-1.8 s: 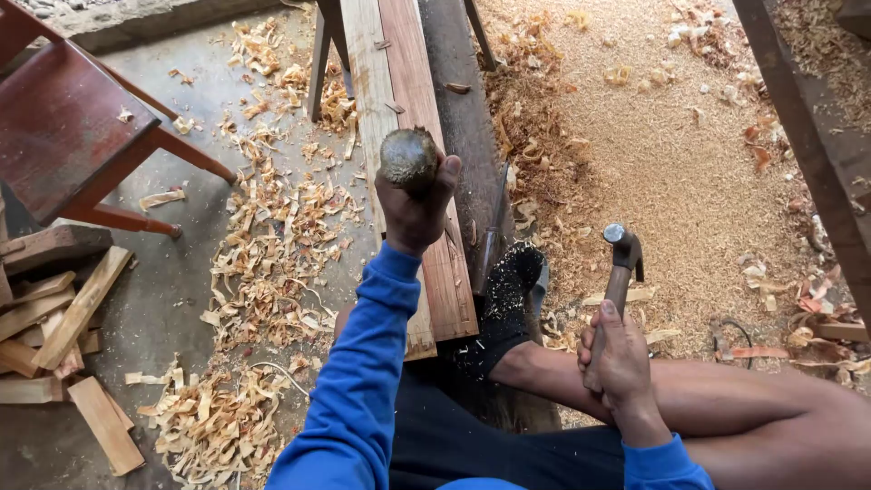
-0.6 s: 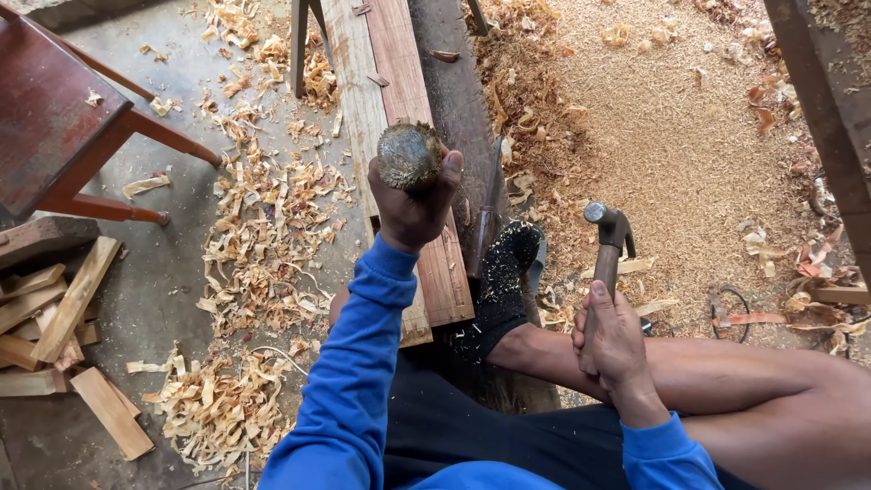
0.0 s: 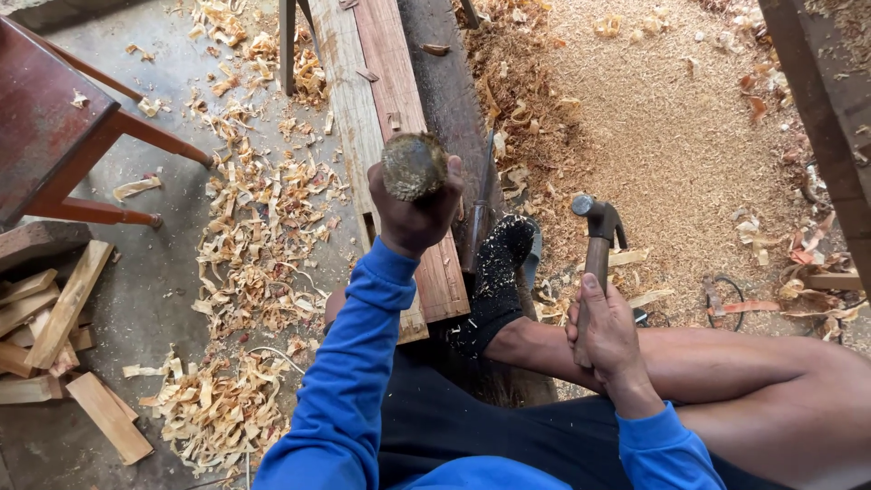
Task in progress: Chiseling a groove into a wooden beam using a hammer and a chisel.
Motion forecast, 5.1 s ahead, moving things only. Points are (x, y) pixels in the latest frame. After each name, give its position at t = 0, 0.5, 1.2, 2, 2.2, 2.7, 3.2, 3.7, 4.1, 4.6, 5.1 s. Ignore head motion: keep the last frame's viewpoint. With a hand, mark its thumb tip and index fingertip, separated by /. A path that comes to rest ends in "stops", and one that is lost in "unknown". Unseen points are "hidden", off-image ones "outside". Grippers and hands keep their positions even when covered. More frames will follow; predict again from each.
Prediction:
claw hammer with wooden handle: (596, 261) (592, 247) (621, 47) (523, 169) (587, 257) (596, 280) (575, 284) (603, 211) (483, 191) (464, 195) outside
wide chisel with thick mushroomed handle: (415, 182) (430, 146) (448, 145) (429, 163) (440, 275) (392, 193) (407, 192) (413, 181) (425, 179) (434, 177) (401, 138)
left hand: (457, 168)/(441, 161) (466, 141)/(452, 119) (471, 148)/(459, 117) (464, 154)/(452, 128) (475, 256)/(468, 247) (436, 178)/(428, 182) (449, 182)/(441, 183) (452, 177)/(443, 172) (455, 169)/(444, 152) (463, 174)/(455, 154) (432, 134)/(422, 118)
right hand: (591, 276)/(579, 296) (583, 268)/(577, 287) (559, 177)/(586, 182) (515, 230)/(553, 229) (572, 288)/(566, 300) (588, 303)/(576, 319) (567, 302)/(559, 321) (590, 257)/(587, 271) (482, 247)/(526, 227) (483, 254)/(521, 240) (815, 360)/(729, 295)

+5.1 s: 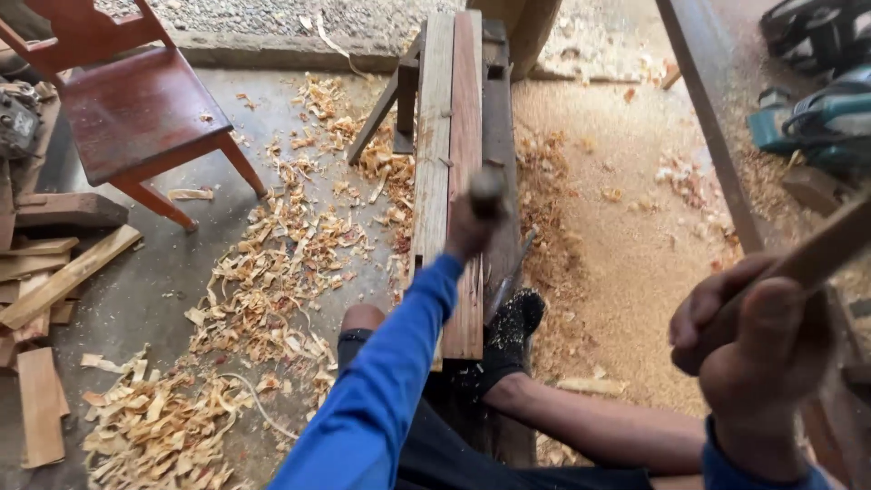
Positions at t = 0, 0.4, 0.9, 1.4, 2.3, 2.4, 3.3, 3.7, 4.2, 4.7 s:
claw hammer with wooden handle: (823, 256) (623, 359) (605, 350) (591, 348) (587, 342) (587, 341) (605, 312) (663, 281) (810, 354) (800, 396)
wide chisel with thick mushroomed handle: (483, 204) (457, 299) (469, 291) (484, 315) (447, 304) (448, 303) (454, 327) (506, 292) (528, 285) (510, 270)
left hand: (507, 207)/(502, 196) (507, 282)/(498, 272) (511, 285)/(503, 285) (525, 311)/(514, 295) (496, 295)/(487, 287) (498, 295)/(487, 286) (505, 316)/(495, 311) (547, 299)/(540, 286) (551, 298)/(547, 274) (535, 277)/(535, 253)
right hand: (784, 284)/(736, 283) (612, 377)/(594, 380) (598, 365)/(582, 375) (585, 361)/(571, 373) (577, 354)/(569, 373) (577, 354)/(569, 372) (597, 332)/(584, 335) (634, 322)/(635, 319) (585, 347)/(611, 347) (763, 398)/(779, 363)

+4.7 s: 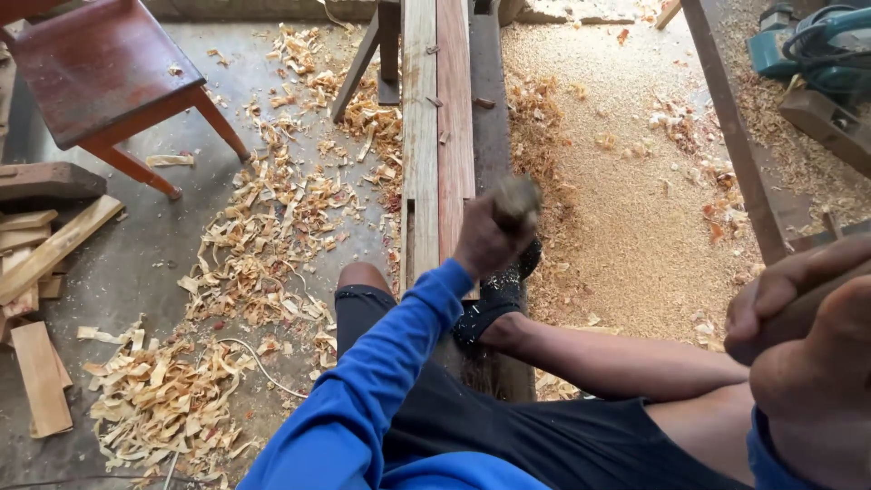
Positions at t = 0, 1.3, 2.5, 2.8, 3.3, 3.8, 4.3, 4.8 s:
claw hammer with wooden handle: (817, 302) (737, 240) (644, 276) (634, 258) (648, 261) (618, 264) (599, 260) (646, 34)
wide chisel with thick mushroomed handle: (509, 212) (521, 196) (497, 140) stops
narrow chisel with long dark handle: (509, 214) (509, 214) (509, 214) (515, 216) (561, 173) (477, 155) (482, 169) (472, 169)
left hand: (535, 214)/(534, 190) (543, 210)/(539, 182) (509, 192)/(527, 187) (517, 242)/(537, 217) (547, 172)/(556, 157) (500, 162)/(491, 165) (505, 182)/(496, 181) (497, 183)/(487, 186)
right hand: (779, 306)/(795, 273) (774, 247)/(724, 241) (634, 289)/(618, 303) (626, 271)/(611, 287) (639, 274)/(622, 288) (614, 277)/(597, 293) (589, 275)/(578, 281) (564, 81)/(565, 91)

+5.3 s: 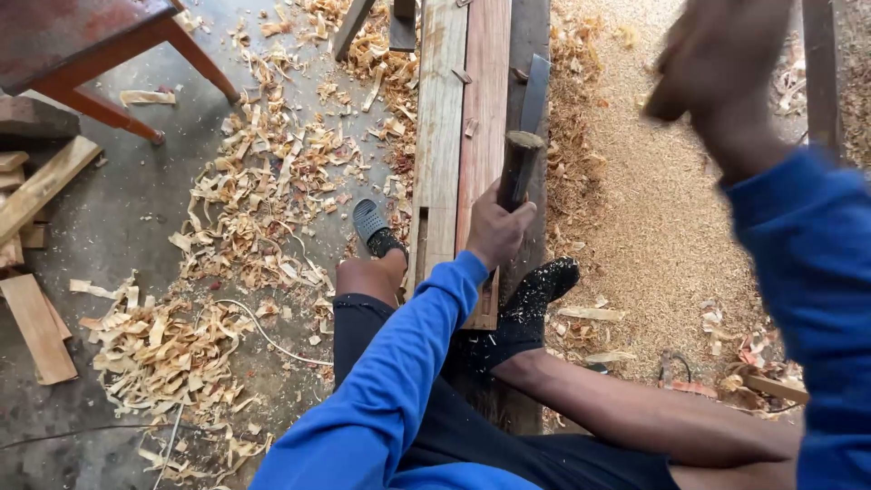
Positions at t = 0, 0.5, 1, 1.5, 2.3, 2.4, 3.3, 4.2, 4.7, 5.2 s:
claw hammer with wooden handle: (694, 48) (644, 34) (547, 160) (548, 185) (656, 293) (649, 284) (622, 130) (625, 84) (570, 173) (638, 99)
narrow chisel with long dark handle: (512, 191) (522, 203) (521, 211) (547, 240) (668, 280) (654, 279) (549, 225) (510, 231) (519, 234) (547, 245)
left hand: (532, 205)/(524, 201) (527, 212)/(520, 209) (522, 213)/(515, 210) (524, 235)/(517, 229) (539, 218)/(529, 215) (539, 216)/(529, 217) (532, 211)/(525, 213) (529, 211)/(524, 213) (527, 218)/(522, 219) (531, 227)/(527, 228)
right hand: (659, 27)/(679, 39) (617, 88)/(628, 63) (548, 197)/(562, 187) (556, 224)/(569, 212) (623, 324)/(635, 313) (615, 313)/(628, 304) (605, 155)/(627, 158) (598, 85)/(614, 93) (557, 187)/(576, 197) (601, 132)/(613, 143)

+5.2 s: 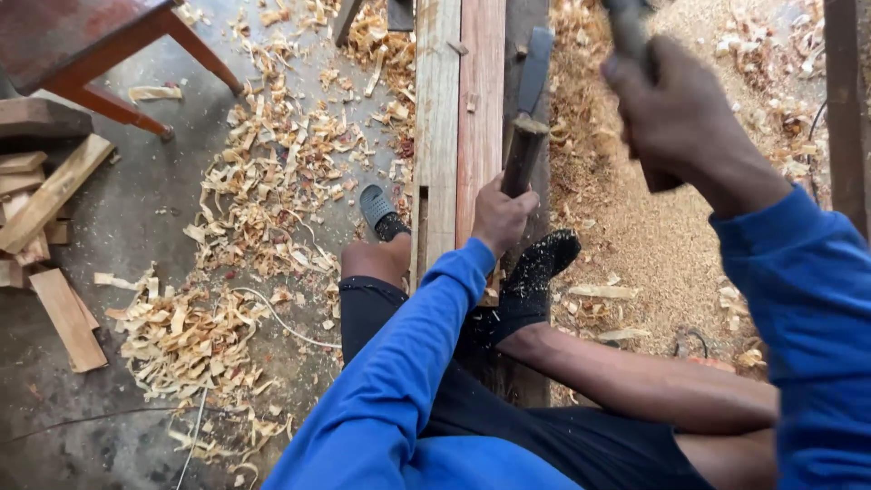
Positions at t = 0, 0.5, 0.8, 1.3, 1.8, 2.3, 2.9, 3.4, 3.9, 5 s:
claw hammer with wooden handle: (633, 48) (581, 158) (694, 260) (671, 285) (658, 284) (649, 285) (632, 292) outside (793, 38) (719, 162)
narrow chisel with long dark handle: (514, 181) (515, 186) (494, 305) (577, 266) (491, 268) (565, 177) (531, 177) (540, 179) (532, 179) (548, 221)
left hand: (533, 195)/(528, 196) (539, 201)/(533, 198) (545, 302)/(533, 293) (604, 290)/(599, 261) (514, 288)/(510, 269) (609, 202)/(611, 164) (575, 175)/(563, 178) (580, 189)/(568, 192) (565, 187)/(555, 190) (544, 205)/(557, 219)
right hand: (594, 85)/(609, 97) (582, 153)/(597, 172) (672, 270)/(667, 281) (656, 286)/(652, 295) (640, 289)/(639, 297) (631, 288)/(628, 296) (614, 297)/(613, 304) (845, 200)/(852, 182) (758, 60)/(740, 65) (680, 186)/(685, 182)

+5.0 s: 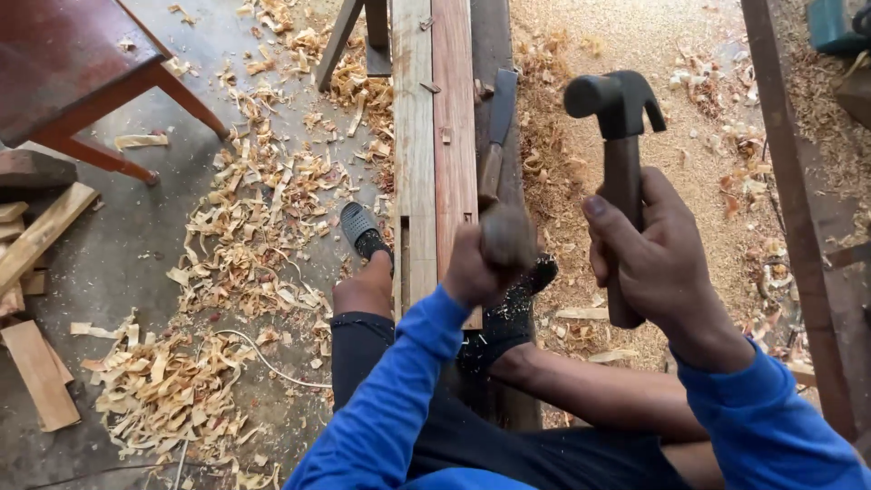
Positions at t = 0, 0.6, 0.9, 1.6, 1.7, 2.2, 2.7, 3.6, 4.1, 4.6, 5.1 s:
claw hammer with wooden handle: (622, 180) (634, 197) (686, 75) (530, 183) (553, 193) (672, 54) (598, 12) (533, 96) (518, 153) (532, 137) (542, 168)
narrow chisel with long dark handle: (498, 241) (486, 210) (482, 205) (469, 195) (481, 187) (488, 184) (486, 190) (483, 194) (481, 204) (486, 201) (514, 261)
left hand: (493, 227)/(507, 239) (518, 206)/(505, 217) (513, 203)/(504, 209) (493, 197)/(491, 205) (499, 189)/(486, 195) (510, 188)/(503, 199) (509, 196)/(498, 209) (506, 199)/(497, 206) (503, 205)/(480, 210) (509, 207)/(500, 212) (534, 276)/(530, 269)
right hand: (593, 200)/(600, 198) (608, 224)/(611, 220) (620, 122)/(638, 100) (517, 216)/(543, 219) (530, 215)/(548, 221) outside/(680, 16) (561, 33)/(572, 40) (541, 120)/(554, 138) (530, 183)/(537, 177) (550, 159)/(549, 146) (561, 215)/(541, 176)

